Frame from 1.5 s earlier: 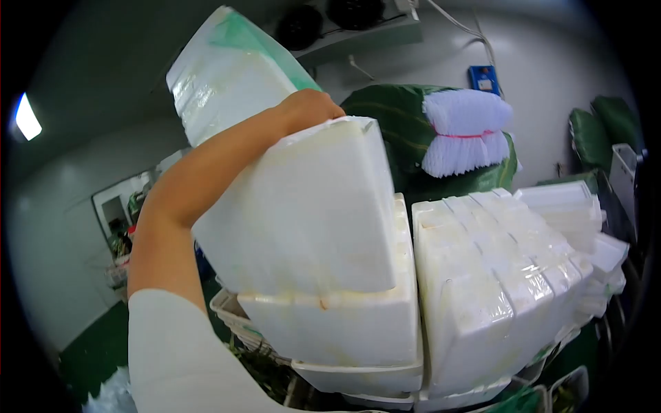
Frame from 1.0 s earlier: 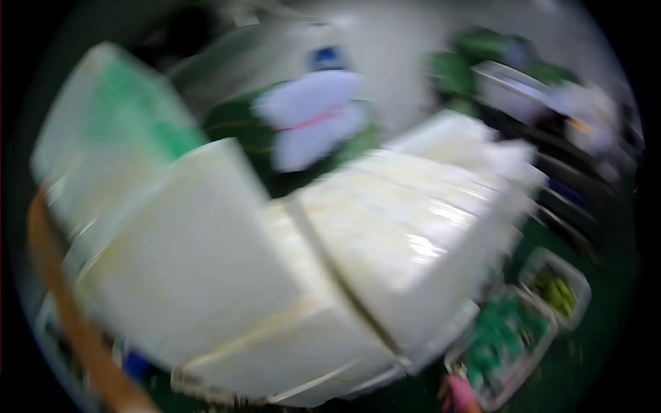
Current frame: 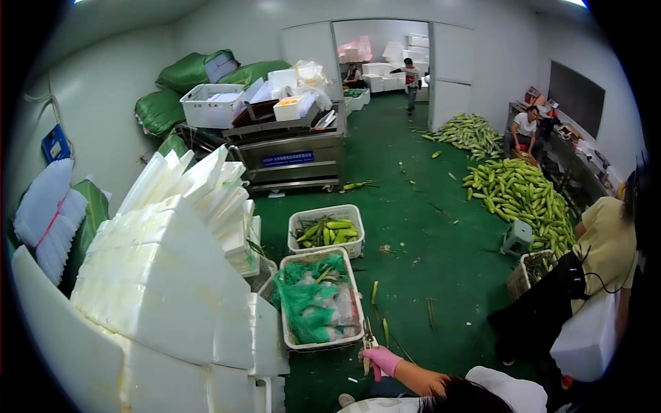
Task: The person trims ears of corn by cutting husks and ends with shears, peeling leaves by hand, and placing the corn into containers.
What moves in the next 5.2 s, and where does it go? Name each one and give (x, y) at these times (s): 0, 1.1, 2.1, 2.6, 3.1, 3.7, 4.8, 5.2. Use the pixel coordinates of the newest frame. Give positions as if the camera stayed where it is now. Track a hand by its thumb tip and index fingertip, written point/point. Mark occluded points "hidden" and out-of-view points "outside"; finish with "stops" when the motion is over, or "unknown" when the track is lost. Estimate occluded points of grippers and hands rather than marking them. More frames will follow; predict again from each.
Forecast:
pruning shears: (370, 343) (487, 328) (480, 306) (528, 262) (539, 236) (535, 247) hidden hidden
right hand: (361, 353)/(359, 354) (482, 329)/(475, 332) (472, 301)/(467, 306) (524, 261)/(524, 267) (536, 232)/(534, 238) (535, 242)/(531, 244) (565, 232)/(563, 236) (548, 223)/(545, 222)

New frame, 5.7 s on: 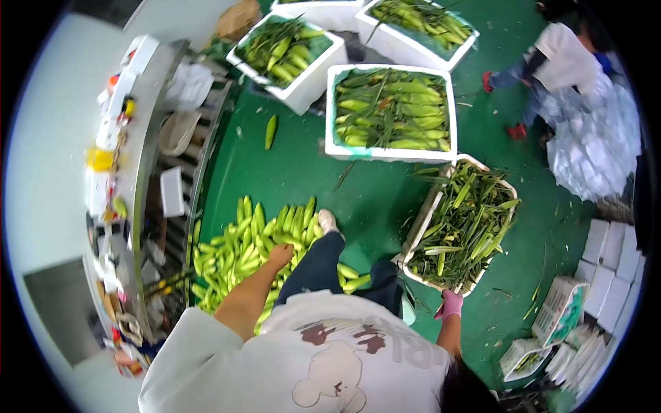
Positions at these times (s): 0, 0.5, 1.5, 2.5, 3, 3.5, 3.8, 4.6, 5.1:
pruning shears: hidden (460, 150) (460, 118) hidden hidden hidden hidden (491, 261) (484, 278)
white foam box of corn: (390, 112) (390, 113) (389, 138) (385, 194) (382, 221) (378, 232) (370, 207) stops
left hand: (292, 246)/(292, 250) (332, 126)/(316, 123) (343, 162)/(338, 160) unknown
right hand: (444, 289)/(446, 288) (451, 155)/(462, 153) (453, 122)/(459, 119) unknown

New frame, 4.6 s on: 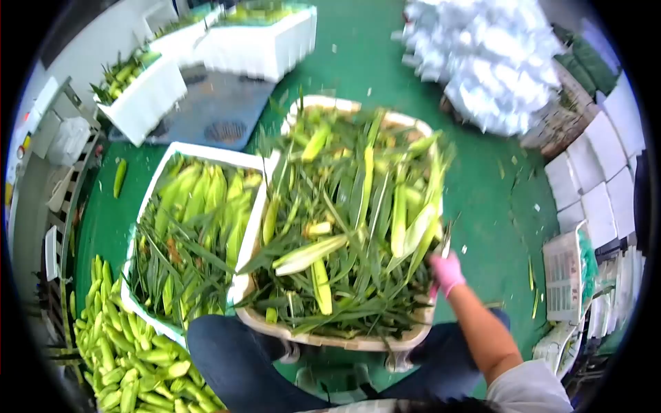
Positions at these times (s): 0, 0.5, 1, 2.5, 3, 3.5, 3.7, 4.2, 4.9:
pruning shears: (444, 248) (446, 287) (477, 252) (468, 155) (389, 182) (495, 264) (433, 362) (403, 368) (444, 311)
white plastic basket of husks: (346, 222) (351, 221) (378, 263) (385, 248) (375, 262) stops
ear of corn: hidden hidden hidden hidden hidden (148, 255) (148, 255) (164, 217) (321, 227)
left hand: (238, 367)/(232, 366) (198, 374)/(189, 364) (402, 228)/(379, 198) (371, 178)/(358, 154) (370, 210)/(368, 194) (308, 353)/(312, 333) (157, 383)/(154, 373) (184, 212)/(186, 210) (292, 259)/(276, 222)
right hand: (432, 255)/(437, 254) (436, 299)/(442, 286) (469, 257)/(481, 247) (460, 163)/(467, 158) (394, 190)/(391, 178) (478, 282)/(472, 251) (446, 368)/(419, 356) (407, 382)/(385, 371) (435, 333)/(427, 305)

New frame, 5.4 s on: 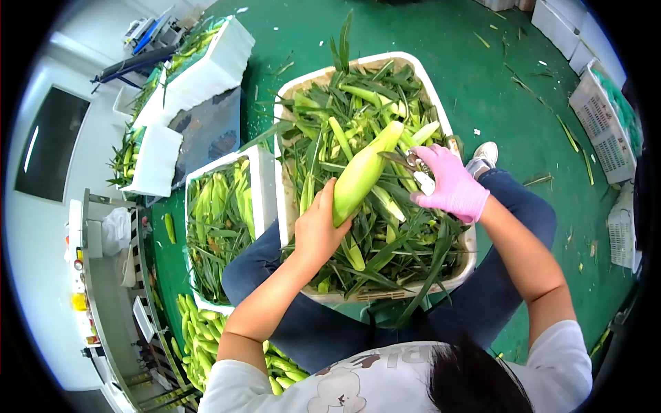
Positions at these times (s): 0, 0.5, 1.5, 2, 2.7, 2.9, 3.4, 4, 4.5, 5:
pruning shears: (416, 168) (386, 182) (403, 131) (384, 189) (388, 190) (389, 197) (401, 166) (399, 181) (379, 212) (317, 280)
ear of corn: (358, 180) (340, 183) (350, 205) (331, 194) (334, 219) (330, 226) (362, 204) (350, 228) (204, 350) hidden
left hand: (347, 218)/(331, 179) (336, 224)/(321, 185) (334, 208)/(357, 211) (323, 213)/(335, 189) (349, 223)/(355, 215) (330, 225)/(361, 232) (364, 224)/(353, 187) (378, 250)/(377, 204) (204, 348)/(218, 338) (186, 338)/(181, 337)
right hand: (416, 197)/(416, 152) (387, 202)/(390, 191) (396, 156)/(393, 143) (375, 214)/(369, 197) (386, 220)/(381, 180) (392, 226)/(390, 209) (390, 188)/(384, 188) (382, 222)/(373, 201) (379, 193)/(364, 205) (324, 275)/(313, 278)

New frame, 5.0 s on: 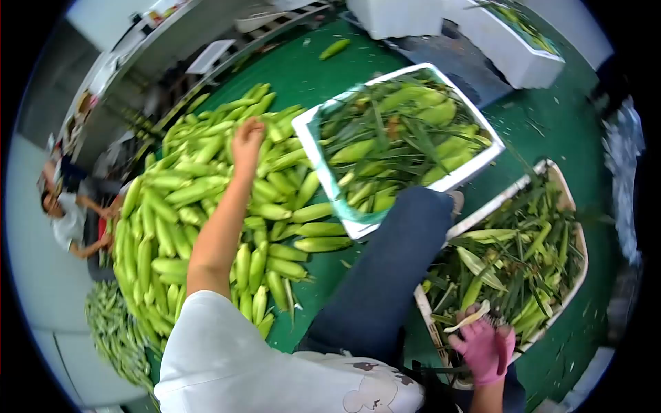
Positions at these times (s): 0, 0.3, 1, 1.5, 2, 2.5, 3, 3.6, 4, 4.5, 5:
pruning shears: (489, 315) (550, 288) (563, 321) (554, 319) (548, 322) (574, 327) (559, 324) (543, 320) (547, 330) (559, 328) (525, 302)
ear of corn: (411, 100) (418, 98) (572, 160) (554, 288) (538, 286) (551, 301) (560, 294) (535, 295) (535, 292) (532, 281) (199, 192)
left hand: (258, 131)/(255, 123) (432, 107)/(426, 105) (555, 193)/(552, 153) (533, 291)/(553, 267) (530, 302)/(539, 269) (551, 306)/(543, 298) (543, 288)/(567, 282) (538, 309)/(535, 283) (537, 302)/(535, 284) (548, 262)/(539, 279) (175, 195)/(184, 191)
right hand: (506, 325)/(482, 306) (549, 301)/(536, 283) (548, 334)/(555, 313) (539, 330)/(560, 316) (537, 332)/(536, 328) (563, 334)/(565, 321) (549, 331)/(546, 315) (528, 332)/(547, 310) (535, 342)/(530, 329) (551, 330)/(547, 320) (531, 311)/(514, 298)

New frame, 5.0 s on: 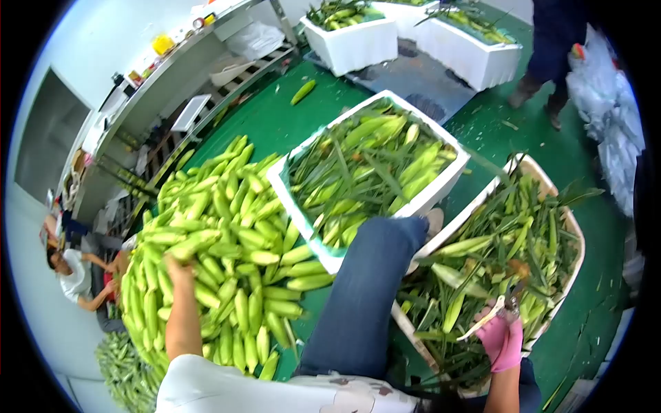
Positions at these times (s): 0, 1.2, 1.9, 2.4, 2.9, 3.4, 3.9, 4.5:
pruning shears: (506, 305) (536, 314) (543, 315) (547, 326) (533, 328) (518, 343) (521, 350) (528, 347)
ear of corn: hidden (518, 163) (524, 286) (524, 286) (508, 315) (517, 317) (497, 323) (498, 330)
left hand: (171, 250)/(179, 246) (501, 176)/(497, 163) (502, 304)/(518, 269) (523, 273)/(517, 299) (534, 287)/(526, 285) (523, 302)/(520, 306) (501, 336)/(503, 314) (515, 313)/(499, 335)
right hand: (513, 313)/(494, 303) (522, 335)/(530, 305) (530, 328)/(537, 308) (541, 334)/(536, 329) (517, 355)/(519, 325) (502, 355)/(525, 333) (506, 365)/(522, 337) (518, 363)/(515, 350)

